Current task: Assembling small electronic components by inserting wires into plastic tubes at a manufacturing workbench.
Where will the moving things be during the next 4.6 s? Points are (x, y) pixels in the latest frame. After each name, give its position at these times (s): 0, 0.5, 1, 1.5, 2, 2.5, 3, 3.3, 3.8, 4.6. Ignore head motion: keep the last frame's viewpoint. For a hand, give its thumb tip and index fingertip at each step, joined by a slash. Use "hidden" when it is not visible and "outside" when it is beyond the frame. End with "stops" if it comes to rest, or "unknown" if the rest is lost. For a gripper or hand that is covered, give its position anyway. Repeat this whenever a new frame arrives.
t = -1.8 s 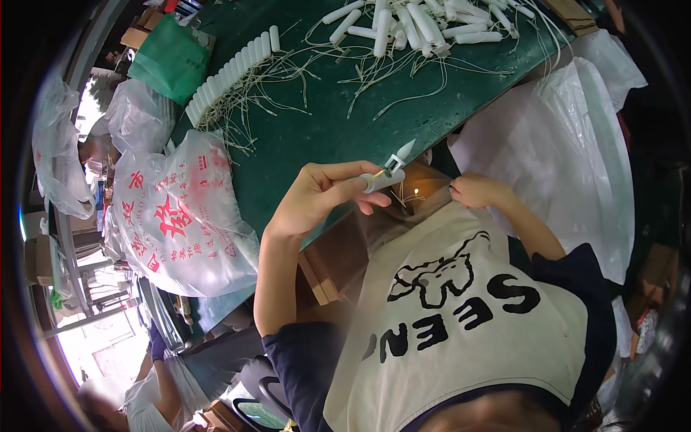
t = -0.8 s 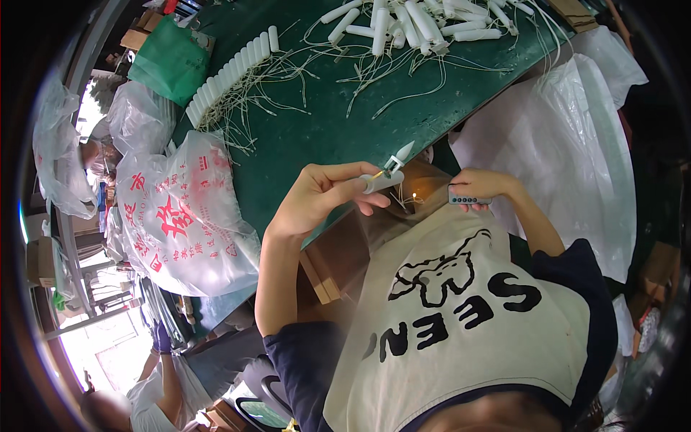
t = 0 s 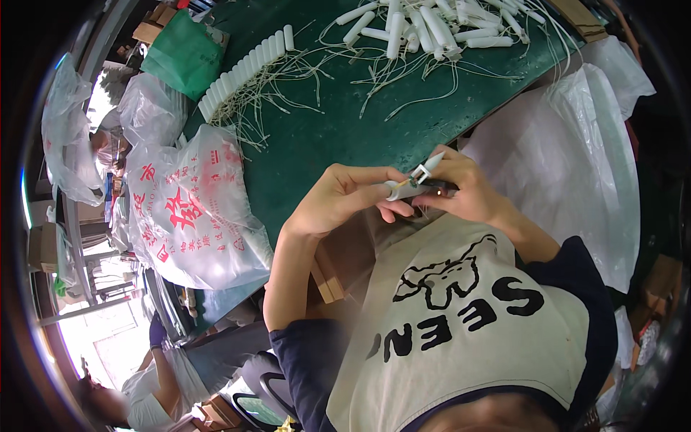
white plastic tube with wire: (408, 189) (430, 155) (396, 168) (393, 173) (360, 185) (100, 276) (139, 226) (117, 220) (205, 234) hidden
small black remote control: (438, 188) (466, 156) (427, 180) (426, 183) (397, 189) (404, 166) (403, 167) (372, 167) (269, 210) (276, 216)
white clip with thin stick: (422, 172) (356, 138) (348, 143) stops
clear plastic bag with red characters: (192, 208) (192, 208) (192, 208) (192, 208) (192, 208) (192, 208) (205, 205) (196, 215) (208, 175) (203, 193)
yellow battery: hidden (411, 156) (390, 170) (367, 186) (343, 203) hidden hidden hidden hidden hidden
left hand: (391, 185)/(403, 187) (339, 155)/(342, 146) (365, 136)/(400, 154) (363, 138)/(397, 167) (373, 206)/(361, 174) (98, 274)/(109, 261) (134, 218)/(148, 224) (118, 220)/(134, 221) (211, 259)/(205, 253) unknown
right hand: (420, 201)/(414, 176) (444, 159)/(443, 140) (431, 166)/(411, 151) (423, 164)/(400, 155) (378, 193)/(366, 172) (372, 168)/(365, 155) (387, 169)/(379, 159) (351, 174)/(337, 167) (273, 199)/(232, 221) (289, 208)/(255, 220)

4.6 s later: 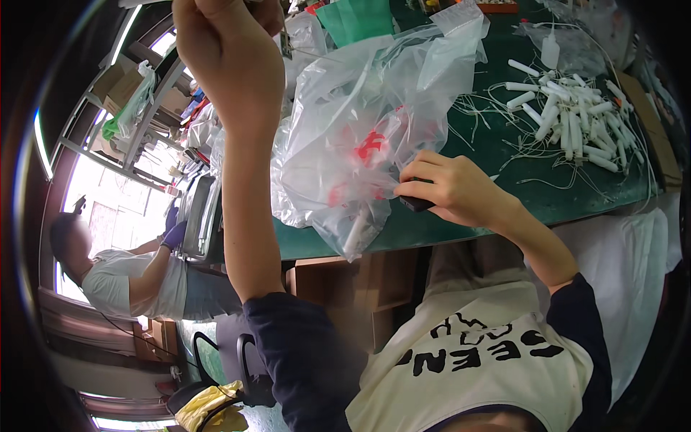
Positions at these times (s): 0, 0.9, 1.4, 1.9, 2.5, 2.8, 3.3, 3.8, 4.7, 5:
white plastic tube with wire: hidden (384, 30) (347, 105) (365, 184) hidden hidden hidden hidden hidden hidden
small black remote control: (417, 200) (419, 187) (431, 188) (453, 226) (464, 236) (501, 192) (472, 30) (423, 38) (519, 81) (547, 122)
clear plastic bag with red characters: (367, 140) (387, 147) (374, 135) (381, 141) (381, 157) (378, 174) (369, 131) (365, 80) (359, 95) (406, 88)
left hand: (165, 19)/outside (367, 18)/(422, 51) (351, 113)/(335, 118) (368, 196)/(341, 200) (373, 163)/(339, 185) (356, 157)/(325, 159) outside/(205, 19) (225, 7)/(208, 32) (216, 59)/(203, 67) (383, 70)/(390, 53)
right hand: (426, 200)/(402, 191) (428, 189)/(409, 178) (441, 181)/(425, 173) (461, 215)/(449, 205) (468, 226)/(454, 216) (491, 176)/(482, 153) (448, 22)/(453, 11) (399, 46)/(403, 34) (501, 72)/(504, 65) (533, 116)/(536, 109)

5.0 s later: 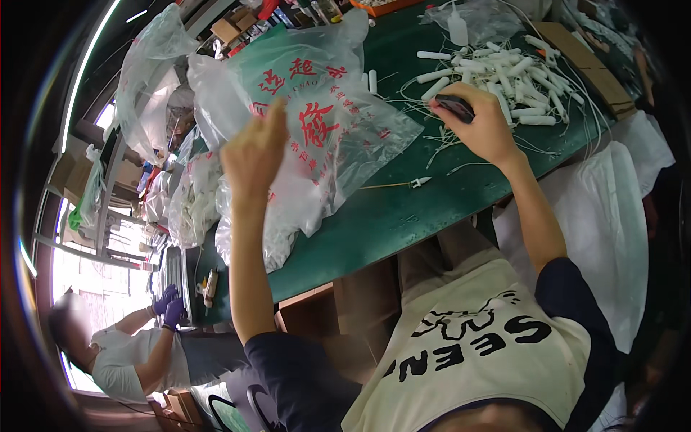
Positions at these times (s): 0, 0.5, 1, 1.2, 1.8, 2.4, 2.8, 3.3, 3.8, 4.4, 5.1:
small black remote control: (455, 107) (479, 144) (471, 152) (469, 157) (442, 180) (406, 209) (378, 232) (421, 219) (482, 195) (513, 173) (532, 180)
clear plastic bag with red characters: (308, 124) (324, 128) (320, 135) (319, 131) (286, 177) (250, 194) (267, 203) (247, 204) (261, 197) (277, 187) (277, 187)
white plastic tube with wire: (463, 104) (463, 104) (463, 104) (463, 104) (463, 104) (463, 104) (463, 104) (463, 104) (463, 104) (463, 104) (452, 75)
yellow battery: hidden hidden hidden hidden (193, 229) hidden hidden hidden hidden hidden (423, 95)
left hand: (281, 115)/(281, 98) (296, 101)/(238, 105) (270, 139)/(261, 142) (264, 135)/(262, 142) (192, 210)/(197, 219) (166, 254)/(175, 261) (330, 237)/(297, 221) (301, 213)/(286, 207) (312, 198)/(297, 189) (441, 157)/(426, 156) (446, 88)/(431, 84)
right hand: (438, 106)/(439, 98) (465, 144)/(467, 136) (458, 152)/(460, 144) (456, 156)/(458, 149) (432, 180)/(430, 173) (373, 241)/(359, 223) (383, 240)/(371, 229) (420, 225)/(406, 213) (470, 197)/(462, 185) (501, 173)/(496, 162) (521, 177)/(518, 168)

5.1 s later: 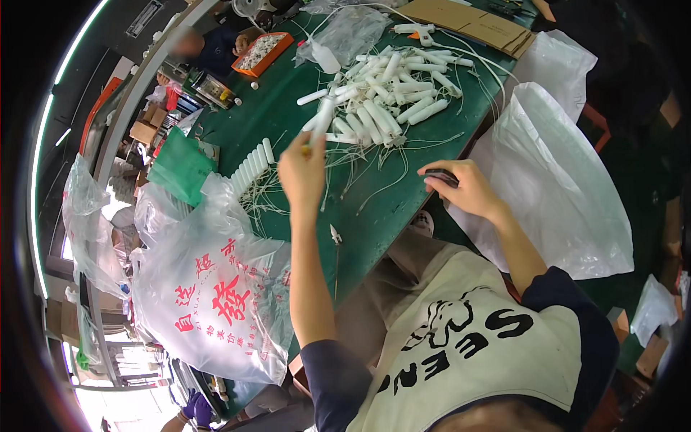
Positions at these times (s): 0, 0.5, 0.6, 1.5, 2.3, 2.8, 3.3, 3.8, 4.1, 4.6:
small black remote control: (442, 177) (440, 163) (443, 164) (420, 226) (404, 246) (403, 245) (405, 238) (408, 234) (409, 235) (411, 241)
white clip with thin stick: (336, 237) (336, 237) (336, 237) (336, 237) (336, 237) (336, 237) (338, 234) (381, 221) (384, 221) (392, 231)
white plastic tube with wire: (322, 119) (199, 169) (180, 213) (399, 246) (382, 257) (384, 256) (386, 246) (384, 243) (387, 243) (388, 252)
yellow battery: (306, 150) (223, 197) (241, 206) (385, 270) hidden hidden (374, 248) hidden hidden hidden
left hand: (322, 135)/(310, 134) (216, 169)/(220, 155) (195, 197)/(203, 172) (402, 265)/(390, 245) (379, 245)/(354, 217) (361, 248)/(357, 221) (344, 256)/(332, 259) (355, 241)/(366, 242) (367, 241)/(372, 243) (379, 252)/(392, 245)
right hand: (429, 180)/(423, 173) (426, 162)/(417, 154) (428, 163)/(419, 155) (408, 258)/(394, 234) (391, 266)/(387, 244) (392, 264)/(387, 243) (394, 256)/(390, 235) (394, 251)/(391, 231) (398, 251)/(393, 232) (395, 258)/(392, 239)

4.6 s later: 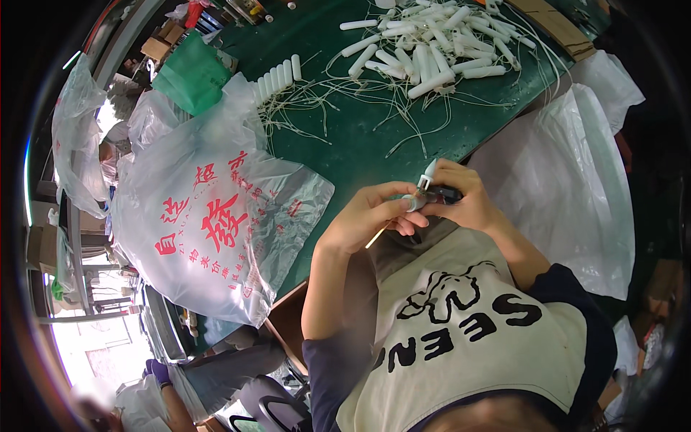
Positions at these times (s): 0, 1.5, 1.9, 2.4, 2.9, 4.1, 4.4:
small black remote control: (444, 194) (451, 193) (471, 170) (434, 175) (430, 185) (477, 145) (483, 144)
white clip with thin stick: (426, 178) (427, 184) (385, 148) (387, 143) stops
white plastic tube with wire: (419, 200) (425, 202) (444, 174) (412, 167) (405, 177) (286, 77) (228, 103)
left hand: (410, 197)/(421, 193) (407, 202)/(419, 201) (373, 160)/(372, 159) (396, 137)/(423, 152) (388, 139)/(414, 158) (282, 63)/(289, 79) (228, 87)/(226, 106)
right hand: (421, 208)/(425, 186) (432, 213)/(427, 190) (454, 174)/(454, 158) (437, 165)/(428, 148) (435, 165)/(424, 154) (458, 142)/(465, 127) (463, 141)/(469, 128)

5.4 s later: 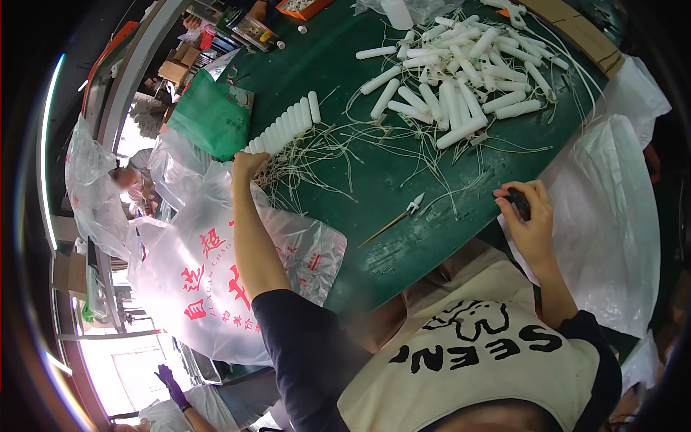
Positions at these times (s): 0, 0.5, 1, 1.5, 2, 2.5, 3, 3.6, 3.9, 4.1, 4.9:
small black remote control: (518, 203) (520, 208) (509, 217) (509, 224) (513, 229) (518, 259) (485, 268) (481, 270) (477, 278) (492, 288) (516, 265)
white plastic tube with wire: (413, 99) (413, 99) (413, 99) (413, 106) (481, 246) (489, 284) (459, 292) (453, 280) (452, 293) (464, 293) (484, 275)
yellow battery: hidden hidden hidden hidden hidden (406, 286) (430, 274) (423, 274) (435, 270) (442, 267) (469, 256)
left hand: (264, 153)/(255, 164) (261, 149)/(249, 157) (382, 108)/(377, 100) (402, 105)/(407, 97) (451, 251)/(472, 234) (412, 290)/(391, 218) (429, 272)/(434, 217) (410, 249)/(412, 196) (433, 259)/(446, 219) (437, 283)/(439, 228) (388, 220)/(380, 216)
right hand: (502, 200)/(507, 188) (503, 204)/(509, 191) (495, 211)/(499, 200) (494, 221)/(501, 209) (504, 212)/(485, 215) (490, 281)/(477, 257) (458, 286)/(460, 262) (455, 283)/(459, 263) (454, 288)/(460, 268) (462, 297)/(471, 276) (483, 285)/(489, 260)

